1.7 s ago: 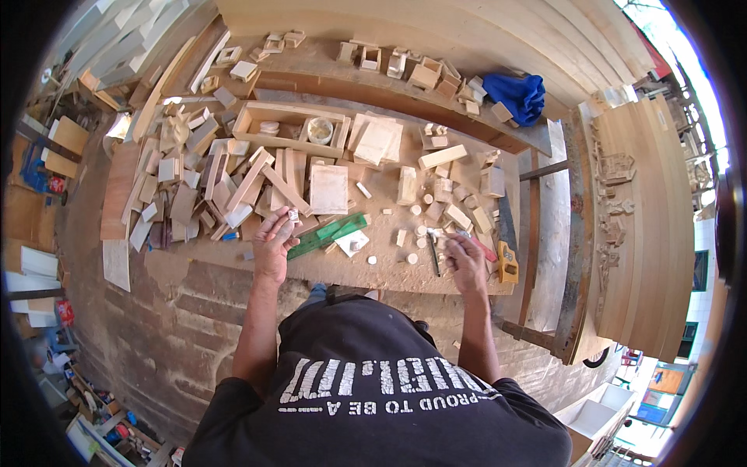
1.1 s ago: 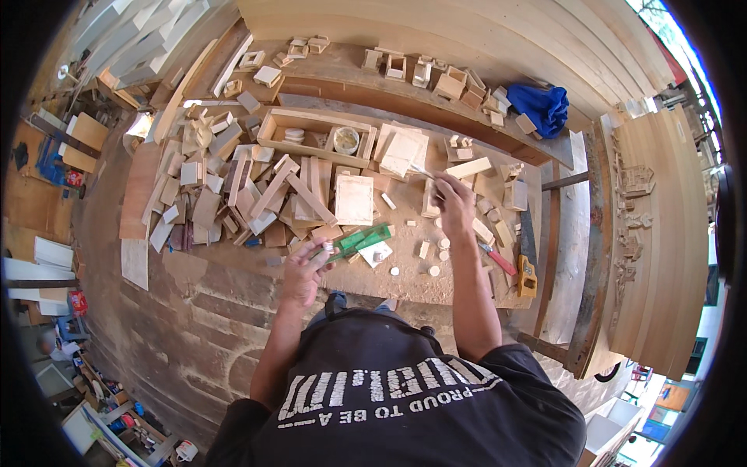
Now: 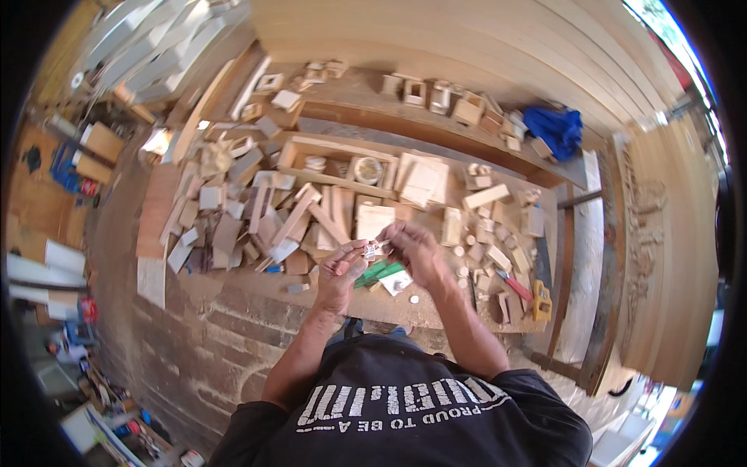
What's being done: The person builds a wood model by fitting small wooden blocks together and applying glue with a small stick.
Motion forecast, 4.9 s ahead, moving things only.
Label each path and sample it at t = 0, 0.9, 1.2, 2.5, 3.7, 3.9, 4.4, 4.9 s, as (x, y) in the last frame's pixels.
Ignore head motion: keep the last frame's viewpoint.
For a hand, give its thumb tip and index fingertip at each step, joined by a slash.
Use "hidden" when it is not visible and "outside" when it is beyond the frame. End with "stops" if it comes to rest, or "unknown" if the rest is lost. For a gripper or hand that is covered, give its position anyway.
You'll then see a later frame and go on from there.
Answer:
small wooden block model: (452, 226) (450, 233) (453, 233) (527, 319) (543, 345) (548, 342) (558, 343) (558, 344)
tiny wooden piece: (371, 250) (500, 326) (504, 338) hidden hidden hidden hidden hidden
left hand: (364, 263)/(364, 243) (436, 231)/(449, 230) (435, 228)/(446, 230) (498, 326)/(518, 297) (498, 347)/(539, 301) (502, 330)/(536, 297) (505, 319)/(543, 296) (513, 322)/(545, 295)
right hand: (391, 227)/(386, 232) (502, 329)/(504, 326) (505, 344)/(507, 340) (516, 322)/(525, 315) (506, 343)/(558, 300) (513, 347)/(565, 304) (537, 348)/(557, 328) (542, 343)/(559, 325)

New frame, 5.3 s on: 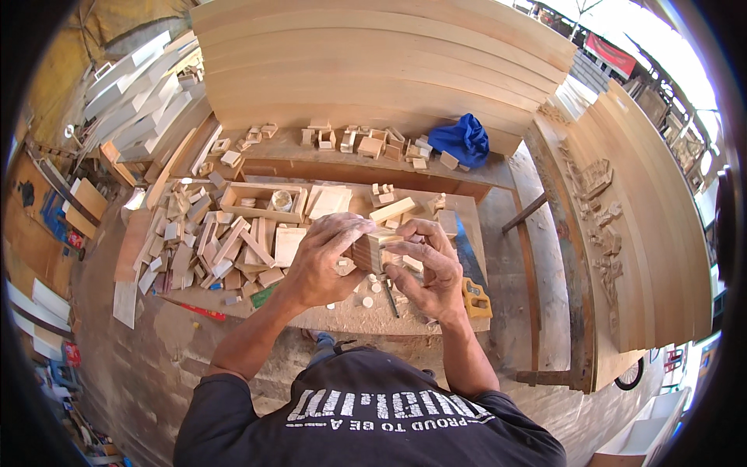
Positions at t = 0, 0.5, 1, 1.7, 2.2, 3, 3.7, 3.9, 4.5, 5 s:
small wooden block model: (375, 251) (377, 248) (368, 239) (366, 241) (365, 244) (359, 242) (367, 245) stops
left hand: (366, 268)/(372, 227) (367, 264)/(373, 222) (361, 260)/(366, 216) (360, 260)/(364, 217) (358, 264)/(361, 222) (355, 263)/(356, 220) (362, 264)/(362, 214) (361, 267)/(355, 212) (352, 266)/(357, 218) (351, 261)/(358, 217)
right hand: (387, 272)/(388, 246) (391, 269)/(391, 242) (381, 256)/(379, 230) (374, 261)/(374, 236) (373, 264)/(374, 239) (369, 265)/(369, 231) (370, 273)/(373, 216) (377, 266)/(376, 213) (370, 272)/(379, 219) (374, 276)/(371, 252)

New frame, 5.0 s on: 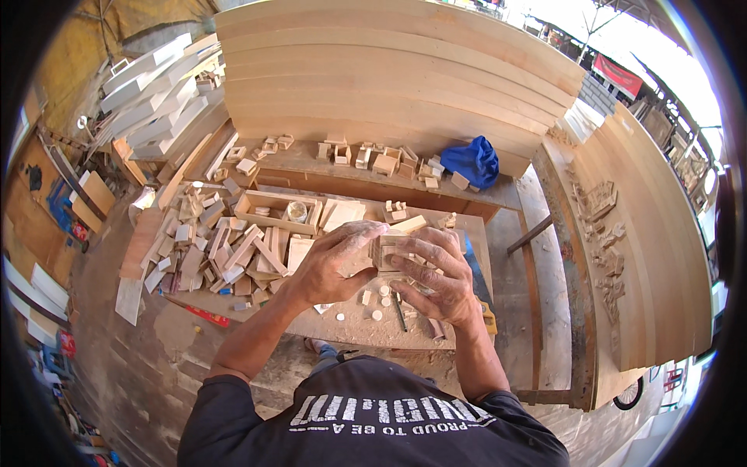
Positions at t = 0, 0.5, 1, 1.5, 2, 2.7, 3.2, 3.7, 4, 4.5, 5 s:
small wooden block model: (391, 255) (390, 255) (392, 254) (395, 249) (394, 248) (394, 251) (389, 235) (391, 233) (391, 234) (388, 236) (392, 242)
right hand: (395, 285)/(394, 261) (396, 285)/(391, 263) (400, 282)/(393, 261) (398, 283)/(402, 252) (396, 278)/(391, 261) (417, 264)/(429, 237) (383, 261)/(401, 253) (388, 257)/(401, 254) (388, 257)/(402, 254) (394, 258)/(411, 246) (396, 259)/(400, 235)

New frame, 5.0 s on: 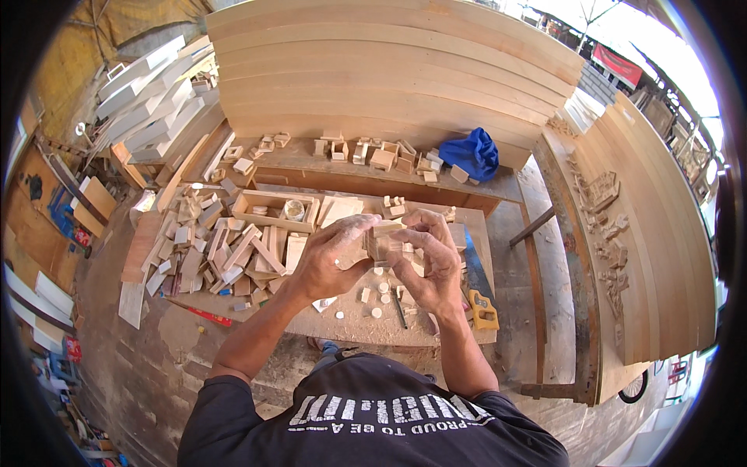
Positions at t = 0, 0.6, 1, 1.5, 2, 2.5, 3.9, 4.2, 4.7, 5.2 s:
small wooden block model: (385, 242) (385, 245) (382, 245) (369, 226) (368, 214) (369, 211) (364, 231) (367, 231) (377, 229) (373, 228)
left hand: (371, 261)/(376, 221) (373, 264)/(377, 224) (371, 265)/(373, 224) (356, 244)/(361, 203) (352, 233)/(357, 189) (350, 227)/(354, 185) (345, 252)/(359, 233) (353, 254)/(354, 215) (360, 248)/(358, 201) (362, 252)/(349, 200)
right hand: (389, 258)/(392, 234) (385, 259)/(385, 241) (381, 261)/(381, 240) (381, 248)/(389, 195) (373, 250)/(390, 181) (373, 245)/(388, 178) (373, 257)/(372, 204) (376, 258)/(375, 204) (378, 251)/(378, 225) (375, 247)/(373, 223)

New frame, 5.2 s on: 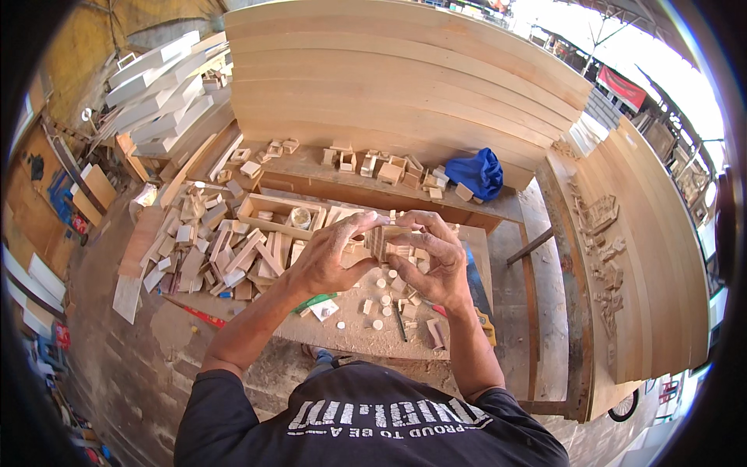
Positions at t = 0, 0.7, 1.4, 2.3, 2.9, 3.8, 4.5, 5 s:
small wooden block model: (390, 243) (389, 241) (385, 243) (377, 244) (380, 245) (382, 257) (378, 233) (385, 229)
left hand: (375, 265)/(368, 214) (375, 262)/(368, 211) (368, 260)/(363, 217) (363, 263)/(355, 210) (366, 263)/(357, 210) (361, 272)/(363, 220) (362, 246)/(366, 214) (366, 243)/(372, 210)
right hand: (391, 262)/(391, 239) (388, 261)/(389, 237) (386, 263)/(384, 237) (377, 271)/(374, 252) (379, 270)/(376, 253) (389, 273)/(386, 230) (384, 259)/(394, 243) (387, 246)/(395, 241)

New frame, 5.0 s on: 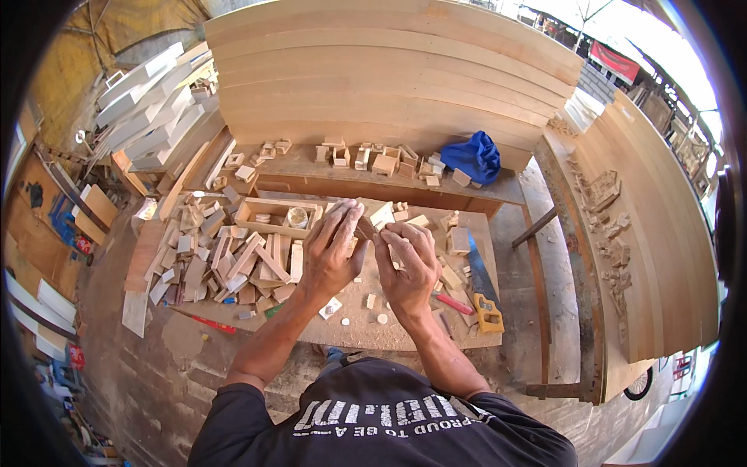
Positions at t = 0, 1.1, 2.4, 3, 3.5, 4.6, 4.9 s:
small wooden block model: (375, 223) (383, 231) (300, 255) (298, 251) (317, 246) (331, 247) (330, 247)
left hand: (359, 239)/(360, 205) (368, 248)/(372, 212) (302, 275)/(293, 236) (300, 270)/(292, 232) (311, 261)/(308, 229) (326, 260)/(324, 228) (325, 263)/(324, 228)
right hand: (378, 240)/(385, 235) (388, 243)/(413, 199) (309, 276)/(309, 253) (308, 282)/(314, 249) (319, 281)/(325, 247) (328, 260)/(356, 205) (338, 251)/(362, 208)

